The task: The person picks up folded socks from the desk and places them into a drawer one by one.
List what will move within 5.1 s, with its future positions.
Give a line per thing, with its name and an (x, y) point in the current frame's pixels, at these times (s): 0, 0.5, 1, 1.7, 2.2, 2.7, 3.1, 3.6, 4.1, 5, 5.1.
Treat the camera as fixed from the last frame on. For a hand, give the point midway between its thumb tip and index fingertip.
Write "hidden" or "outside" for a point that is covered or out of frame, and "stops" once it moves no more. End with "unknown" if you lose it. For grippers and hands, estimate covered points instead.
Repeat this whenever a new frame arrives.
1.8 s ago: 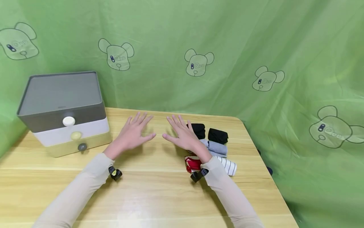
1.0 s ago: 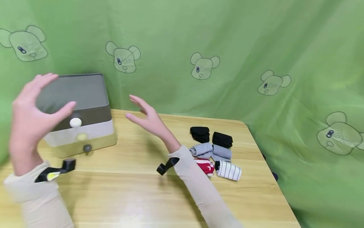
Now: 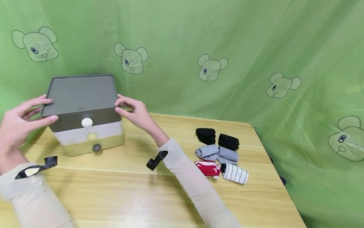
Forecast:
three-tier plastic drawer box: (85, 115) (110, 116) (139, 115) (163, 112) (166, 111) stops
dark gray drawer with white knob: (85, 120) (110, 122) (139, 122) (163, 118) (166, 117) (166, 116) (166, 116) (166, 116) (166, 116) (166, 124) (166, 125)
white drawer with yellow knob: (89, 134) (112, 136) (139, 135) (162, 130) (166, 129) (166, 129) (162, 127) stops
left hand: (63, 110) (91, 111) (122, 109) (150, 104) (154, 103) (152, 98) (150, 93) stops
right hand: (126, 108) (149, 113) (176, 115) (199, 113) (202, 112) (204, 108) (191, 115) (178, 123) (175, 120) (174, 128) (174, 131)

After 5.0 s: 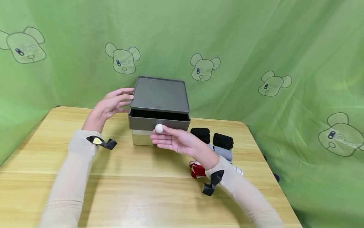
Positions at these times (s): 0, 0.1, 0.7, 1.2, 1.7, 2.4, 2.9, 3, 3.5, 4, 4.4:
dark gray drawer with white knob: (159, 124) (159, 126) (160, 137) stops
folded black socks: (201, 134) (201, 134) (201, 134) (201, 134) (201, 134) (201, 134) (201, 134) (201, 137) (201, 139) (203, 134) (213, 123)
right hand: (168, 129) (168, 131) (168, 150) (168, 156) (182, 149) (214, 111) (209, 128) (209, 129) (209, 132) (212, 126) (220, 112)

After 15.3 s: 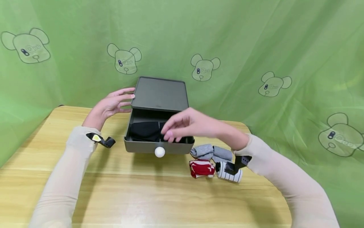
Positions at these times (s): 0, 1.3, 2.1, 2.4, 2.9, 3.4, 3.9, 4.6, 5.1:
dark gray drawer with white knob: (159, 139) (159, 136) (160, 123) (160, 119) (160, 116) stops
right hand: (176, 135) (165, 153) (167, 131) (168, 128) (168, 123) (168, 126) (171, 135) (166, 134) (166, 142)

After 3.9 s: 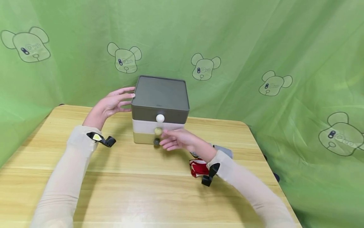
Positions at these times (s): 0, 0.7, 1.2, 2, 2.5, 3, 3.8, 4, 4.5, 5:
white drawer with yellow knob: (159, 128) (158, 128) (158, 134) (158, 144) (158, 147) stops
folded gray socks: (196, 154) (196, 154) (196, 154) (196, 154) (196, 154) (196, 154) (196, 154) (196, 154) (196, 154) (203, 151)
right hand: (171, 134) (166, 133) (166, 142) (166, 158) (166, 165) (165, 171) (200, 127) (204, 131) (209, 143) (208, 146)

